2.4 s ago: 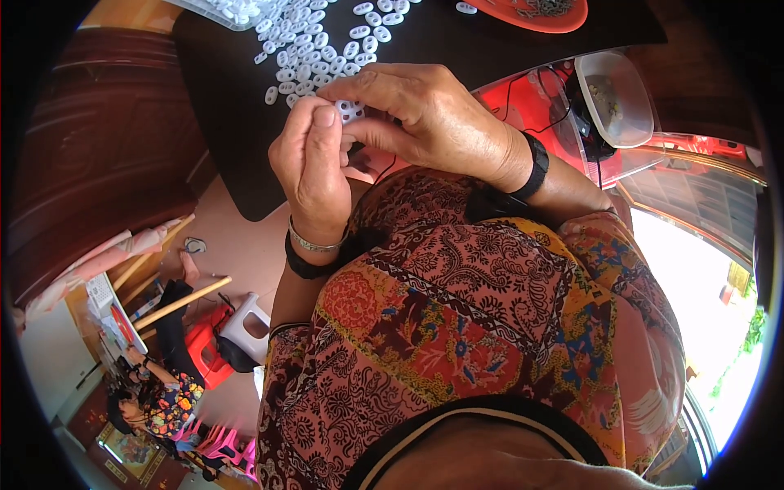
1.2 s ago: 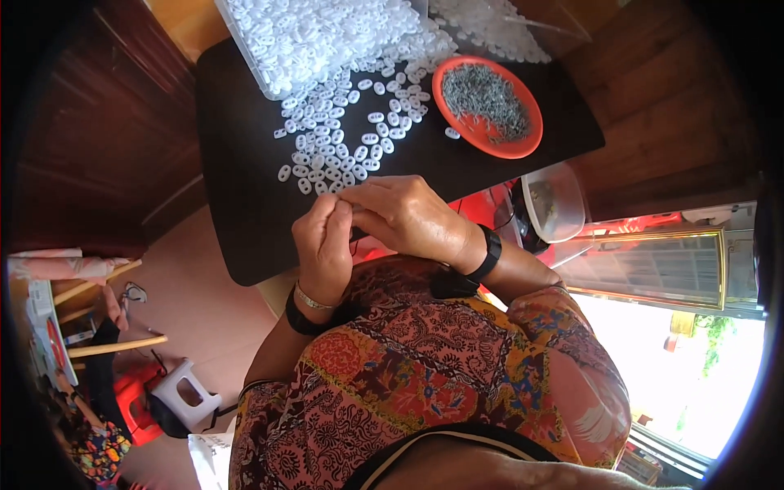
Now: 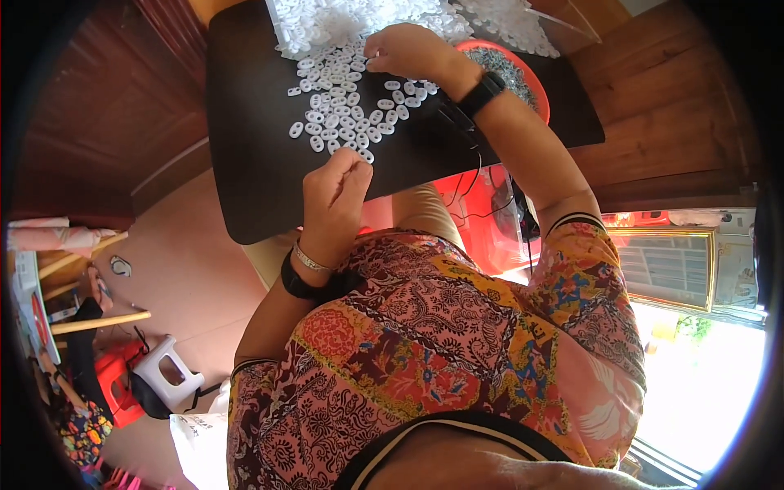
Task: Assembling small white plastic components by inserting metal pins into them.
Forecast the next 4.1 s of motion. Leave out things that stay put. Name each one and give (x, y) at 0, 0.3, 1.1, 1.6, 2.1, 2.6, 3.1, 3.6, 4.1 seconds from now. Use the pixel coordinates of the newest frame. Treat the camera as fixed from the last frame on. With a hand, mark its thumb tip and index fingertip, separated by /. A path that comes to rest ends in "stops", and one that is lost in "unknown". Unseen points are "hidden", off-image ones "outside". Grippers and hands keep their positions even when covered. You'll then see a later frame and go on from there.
white oval plastic piece: hidden hidden (359, 140) (366, 159) hidden hidden hidden hidden hidden
bunch of white oval plastic pieces: (345, 120) (345, 120) (345, 120) (345, 120) (329, 119) (335, 70) (311, 74) stops
left hand: (363, 166)/(367, 181) (364, 168)/(363, 181) (351, 142)/(357, 148) (329, 149)/(335, 151) (316, 156)/(324, 159) (316, 161)/(324, 164) (319, 163)/(326, 166) (317, 164)/(323, 167) (236, 140)/(250, 119)
right hand: (375, 63)/(374, 55) (374, 69)/(379, 61) (369, 142)/(361, 136) (392, 101)/(386, 96) (364, 163)/(337, 146) (375, 87)/(366, 80) (333, 89)/(328, 84) (346, 99)/(339, 92) (349, 105)/(345, 97)

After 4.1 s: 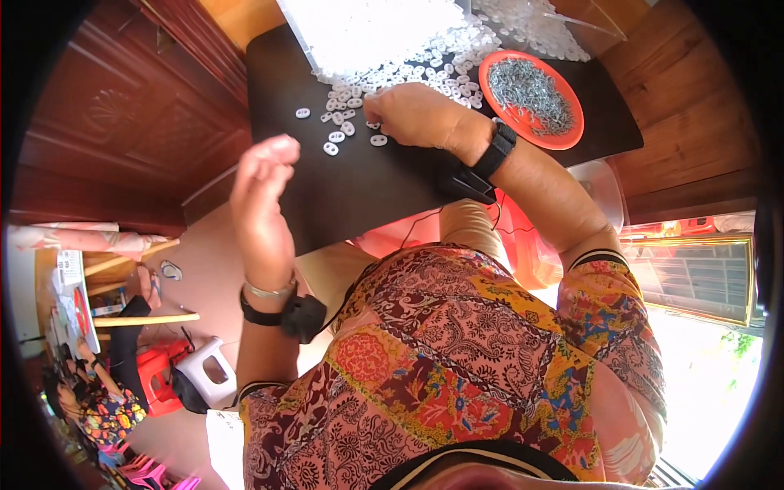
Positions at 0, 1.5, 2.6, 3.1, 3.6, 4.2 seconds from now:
left hand: (276, 165)/(288, 144) (405, 74)/(407, 78) (400, 68)/(409, 83) (394, 72)/(399, 85) (403, 80)/(406, 89) (410, 81)/(411, 94)
right hand: (385, 125)/(381, 118) (418, 68)/(413, 63) (416, 80)/(415, 73) (524, 102)/(525, 96) (514, 105)/(514, 100) (519, 93)/(519, 87)

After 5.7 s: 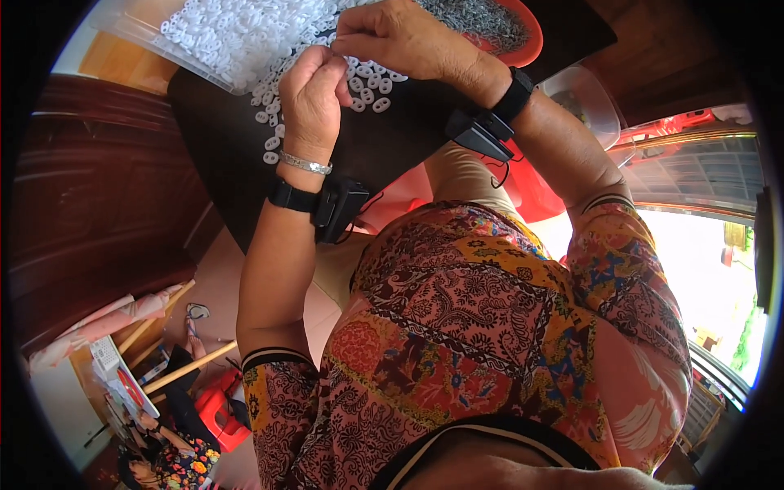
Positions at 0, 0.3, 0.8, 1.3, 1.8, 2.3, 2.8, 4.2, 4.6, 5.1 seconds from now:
white oval plastic cover: hidden hidden hidden hidden hidden (294, 84) (265, 28) (254, 47) (253, 49) (257, 53)
left hand: (337, 59)/(347, 72) (333, 55)/(342, 68) (253, 58)/(263, 64) (258, 54)/(270, 59) (256, 58)/(267, 62) (256, 57)/(267, 62) (258, 60)/(268, 64) (247, 67)/(260, 70) (255, 67)/(264, 71) (259, 66)/(270, 74)
right hand: (341, 43)/(346, 38) (330, 40)/(340, 35) (336, 94)/(338, 87) (326, 70)/(332, 62) (315, 128)/(310, 117) (314, 79)/(306, 77) (269, 20)/(261, 22) (264, 48)/(249, 45) (263, 47)/(250, 44) (267, 52)/(255, 48)

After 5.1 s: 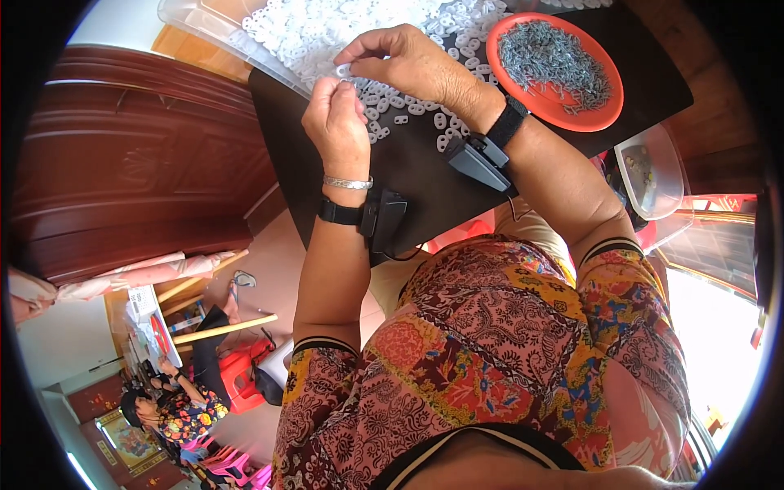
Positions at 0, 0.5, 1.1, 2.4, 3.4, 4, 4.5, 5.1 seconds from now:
left hand: (345, 84)/(355, 93) (335, 82)/(349, 85) (326, 77)/(343, 81) (324, 86)/(341, 98) (338, 72)/(351, 76) (336, 73)/(352, 80) (371, 79)/(379, 83) (351, 78)/(361, 85)
right hand: (354, 72)/(342, 63) (351, 92)/(334, 70) (347, 96)/(332, 73) (344, 104)/(347, 95) (400, 9)/(398, 2) (403, 100)/(401, 92) (372, 72)/(380, 68) (372, 74)/(372, 67)

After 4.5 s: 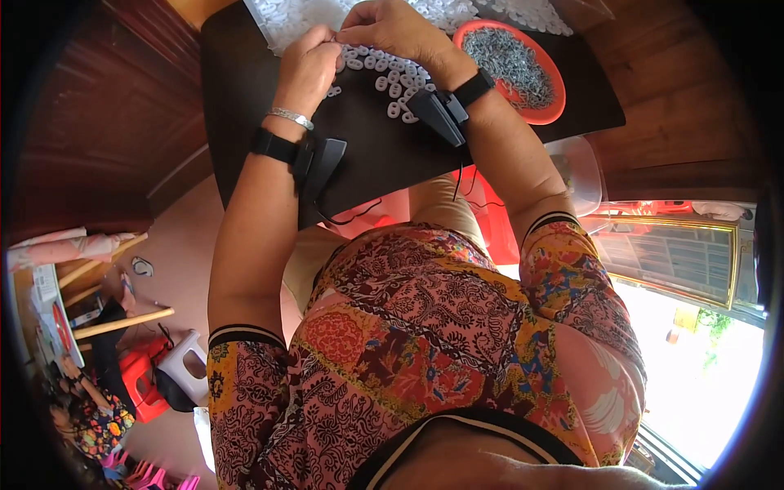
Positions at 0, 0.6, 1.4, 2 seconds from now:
white oval plastic base: (336, 39) (328, 37) (316, 34) (340, 35)
left hand: (338, 40)/(343, 47) (321, 35)/(326, 44) (311, 31)/(317, 41) (332, 35)/(337, 48)
right hand: (343, 34)/(348, 34) (345, 34)/(344, 30) (395, 9)/(398, 9) (508, 78)/(508, 73)

